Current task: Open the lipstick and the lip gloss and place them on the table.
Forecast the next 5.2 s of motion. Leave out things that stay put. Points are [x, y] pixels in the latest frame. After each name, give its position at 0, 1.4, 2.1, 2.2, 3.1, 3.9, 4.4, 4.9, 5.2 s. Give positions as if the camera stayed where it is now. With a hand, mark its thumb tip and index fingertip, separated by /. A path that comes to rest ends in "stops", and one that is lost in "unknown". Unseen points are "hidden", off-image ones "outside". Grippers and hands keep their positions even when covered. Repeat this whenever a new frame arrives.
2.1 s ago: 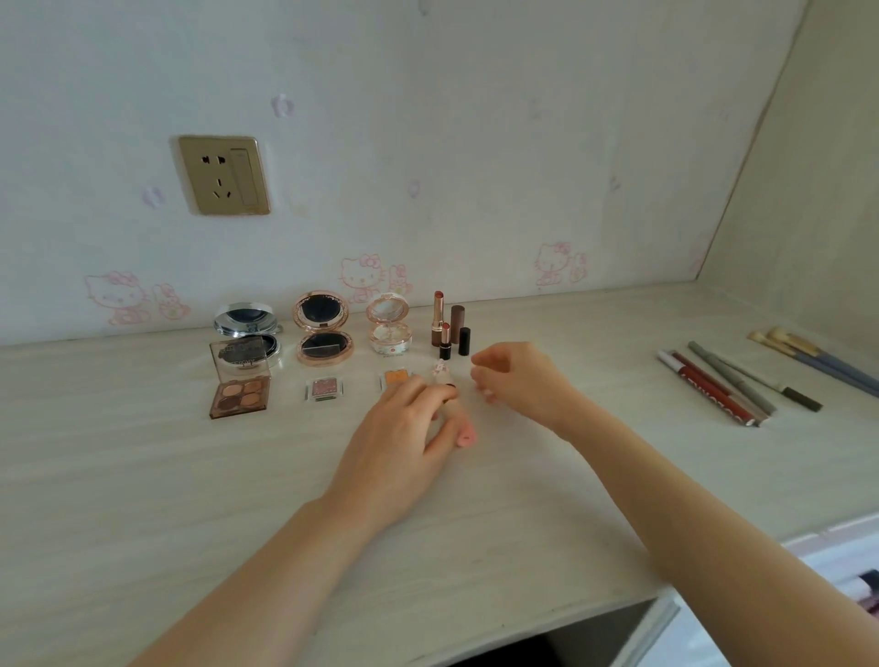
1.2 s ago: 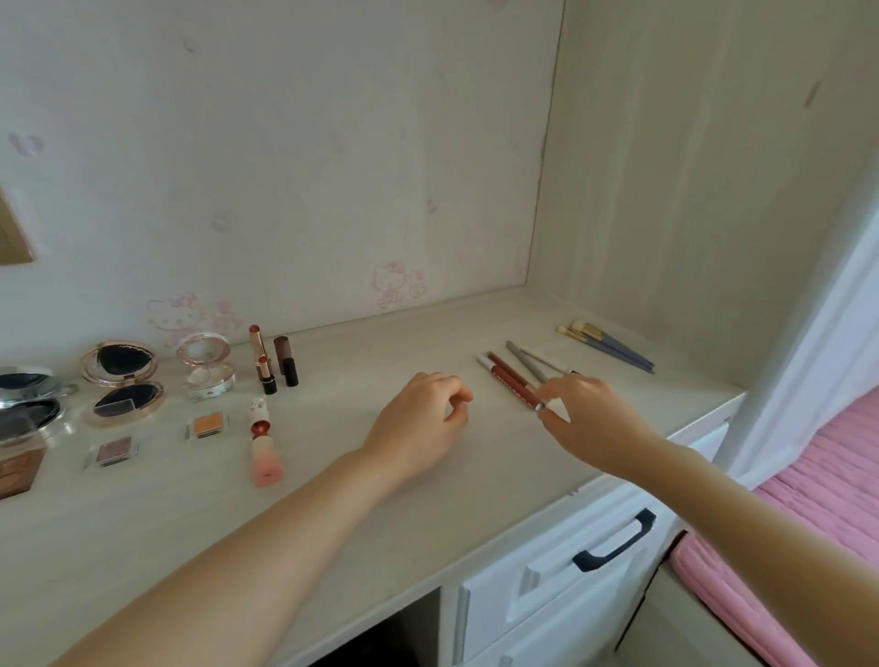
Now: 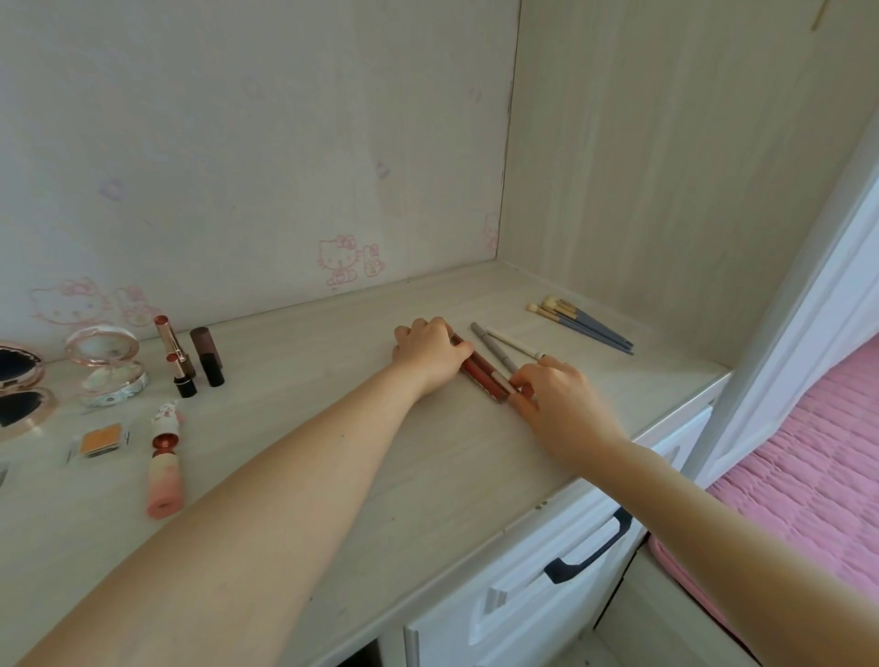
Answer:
dark brown Colorkey lip gloss: [483, 366] outside outside outside outside outside stops
left hand: [470, 339]/[449, 332] outside outside outside outside outside outside stops
right hand: [509, 385]/[510, 381] [140, 457]/[128, 465] outside outside outside [6, 538]/outside [3, 517]/[6, 520] [10, 523]/outside outside/[1, 526]

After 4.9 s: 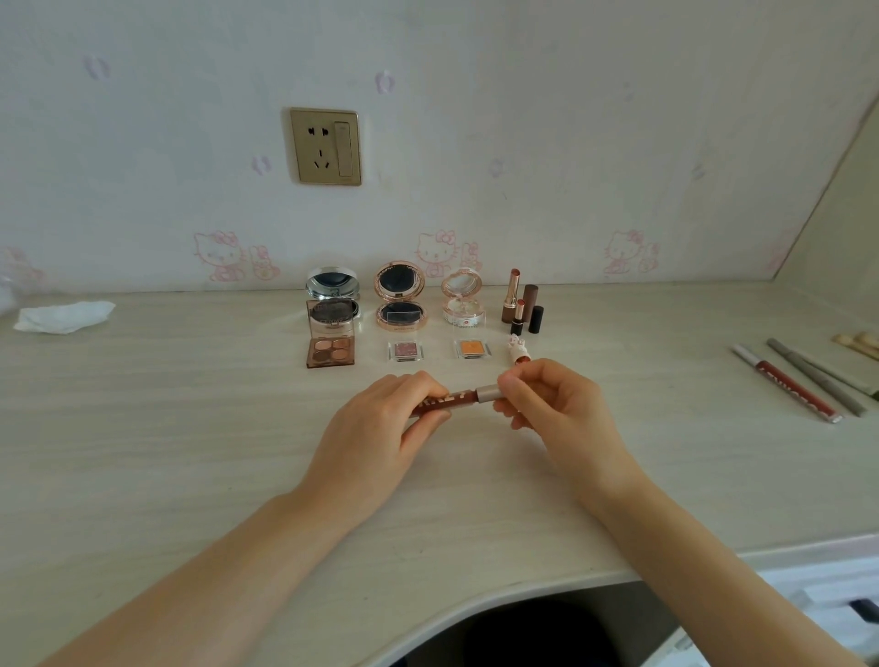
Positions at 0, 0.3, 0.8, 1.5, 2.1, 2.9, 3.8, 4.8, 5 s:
dark brown Colorkey lip gloss: [452, 400] [453, 400] [451, 397] [543, 378] [588, 388] [549, 384] [553, 378] stops
left hand: [447, 415]/[447, 400] [449, 416]/[449, 401] [448, 411]/[447, 396] [553, 408]/[572, 384] [631, 453]/[628, 389] [605, 443]/[587, 423] [603, 436]/[587, 418] [747, 390]/[733, 370] [759, 366]/[733, 336]
right hand: [501, 380]/[496, 382] [501, 375]/[499, 379] [501, 378]/[494, 377] [598, 311]/[587, 301] [581, 301]/[581, 303] [527, 332]/[524, 332] [568, 338]/[554, 335] [847, 416]/[827, 402] [835, 406]/[826, 391]

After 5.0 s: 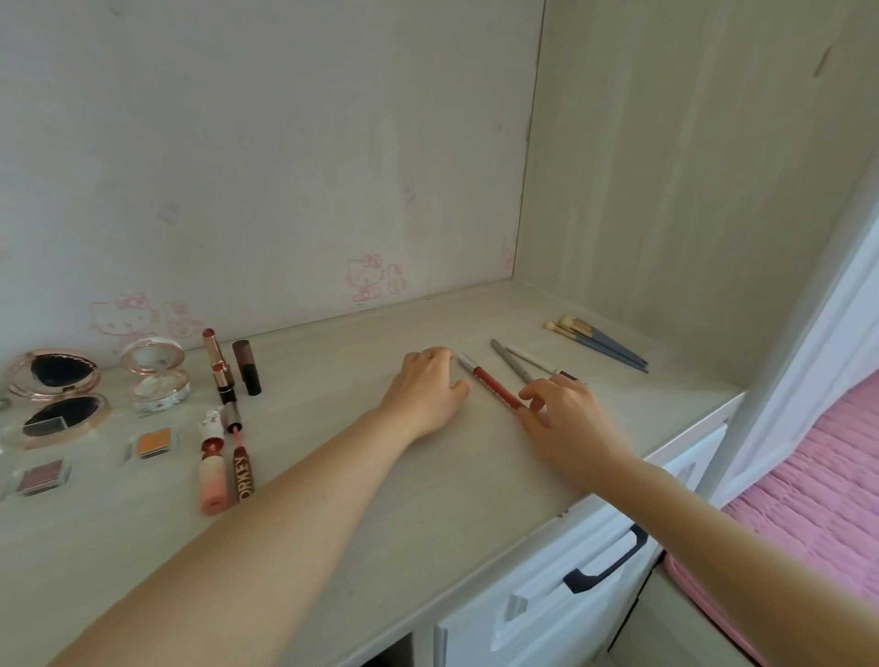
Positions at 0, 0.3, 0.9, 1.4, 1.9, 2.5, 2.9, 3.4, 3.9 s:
red Colorkey lip gloss: [494, 385] [495, 385] [459, 384] [367, 397] [173, 435] [24, 474] [34, 540] [30, 553] [36, 558]
left hand: [466, 376]/[450, 349] [458, 365]/[458, 344] [410, 364]/[405, 348] [343, 392]/[354, 390] [155, 421]/[180, 416] outside/[6, 501] outside/[19, 520] outside outside/[6, 554]
right hand: [519, 401]/[518, 386] [518, 401]/[514, 393] [493, 407]/[489, 391] [412, 426]/[406, 419] [202, 482]/[201, 480] [102, 525]/[75, 545] [60, 517]/[61, 527] [79, 538]/[55, 540] [86, 512]/[67, 550]

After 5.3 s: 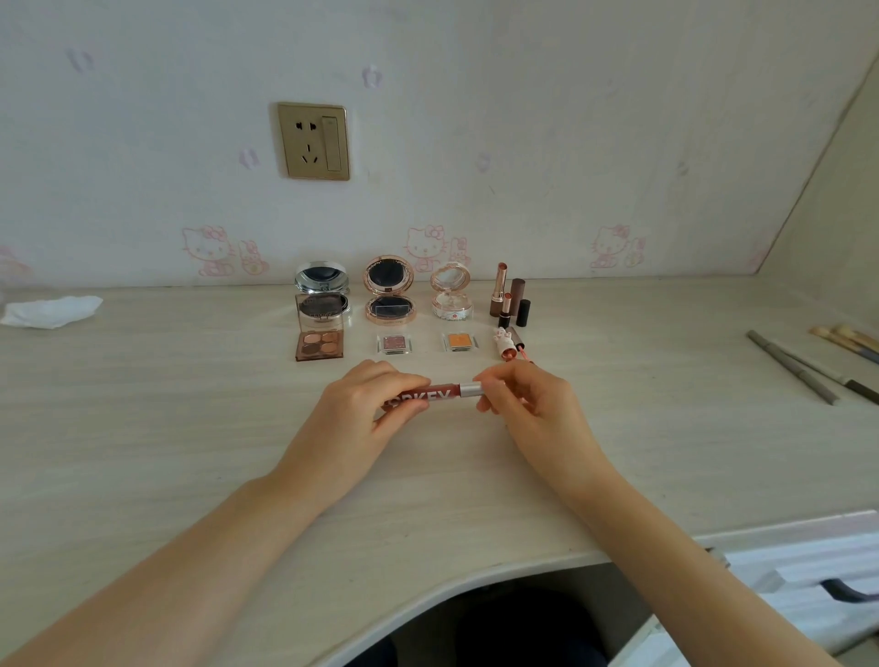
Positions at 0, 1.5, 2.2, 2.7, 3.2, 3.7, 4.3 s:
red Colorkey lip gloss: [429, 395] [575, 369] [586, 378] [556, 372] [548, 372] [555, 367] [565, 365]
left hand: [426, 403]/[432, 379] [593, 418]/[604, 387] [616, 441]/[607, 395] [606, 428]/[592, 408] [606, 422]/[590, 403] [605, 421]/[594, 402] [618, 406]/[612, 386]
right hand: [485, 378]/[474, 385] [614, 306]/[595, 290] [594, 300]/[580, 293] [539, 320]/[537, 318] [524, 328]/[524, 330] [546, 319]/[536, 319] [633, 358]/[620, 351]

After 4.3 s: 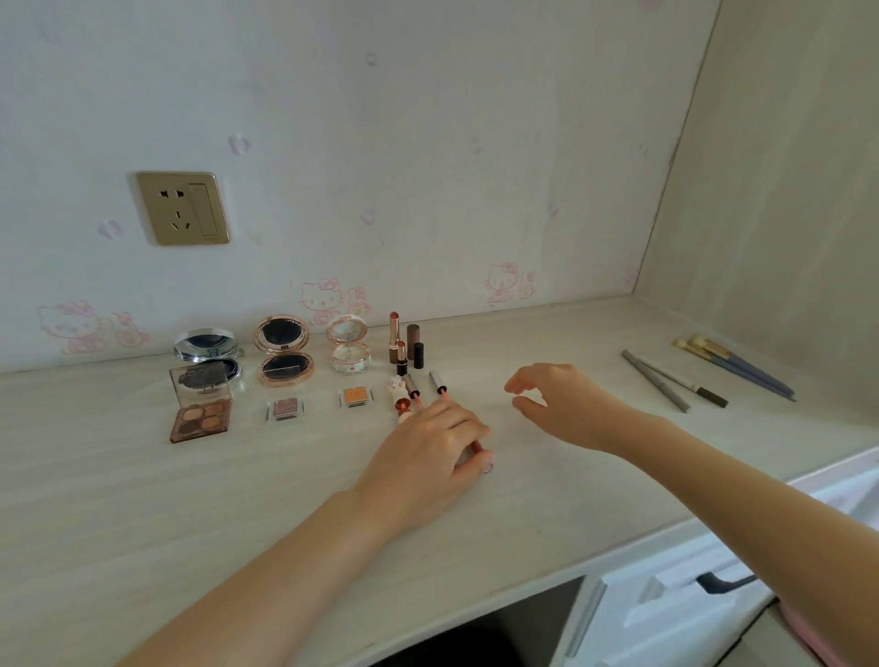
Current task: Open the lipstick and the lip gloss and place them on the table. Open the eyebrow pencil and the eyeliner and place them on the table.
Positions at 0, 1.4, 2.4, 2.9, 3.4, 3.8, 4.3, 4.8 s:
gray eyebrow pencil: [655, 381] [655, 384] [544, 361] [367, 366] [314, 378] [335, 433] [320, 467] [342, 468]
left hand: [494, 449]/[491, 427] [646, 361]/[624, 342] [510, 322]/[508, 310] [355, 341]/[369, 333] [319, 381]/[331, 370] [325, 445]/[340, 430] [326, 467]/[345, 436] [352, 472]/[321, 475]
right hand: [513, 395]/[504, 388] [666, 394]/[674, 389] [565, 388]/[569, 387] [389, 445]/[395, 432] [328, 453]/[328, 462] [373, 421]/[361, 425] [371, 471]/[366, 457] [363, 464]/[364, 461]

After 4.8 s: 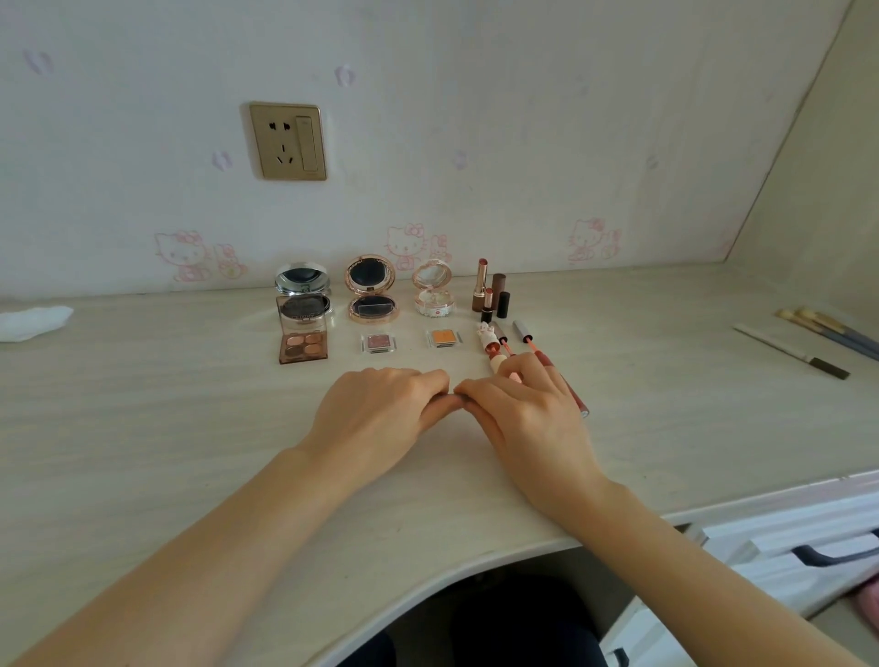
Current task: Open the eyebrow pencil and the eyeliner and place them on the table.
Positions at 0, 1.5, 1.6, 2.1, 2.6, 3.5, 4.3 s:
gray eyebrow pencil: [450, 395] [530, 370] [547, 373] [573, 395] [575, 395] [557, 363] [557, 363]
small gray pencil cap: hidden [591, 354] [598, 349] [605, 353] [605, 359] [565, 358] [571, 357]
left hand: [465, 398]/[428, 401] [551, 348]/[534, 349] [568, 347]/[550, 335] [591, 345]/[579, 339] [611, 363]/[589, 343] [590, 387]/[574, 369] [686, 344]/[685, 333]
right hand: [471, 394]/[470, 391] [588, 356]/[584, 343] [597, 352]/[594, 341] [607, 350]/[603, 339] [612, 352]/[605, 339] [579, 356]/[561, 342] [776, 363]/[762, 342]

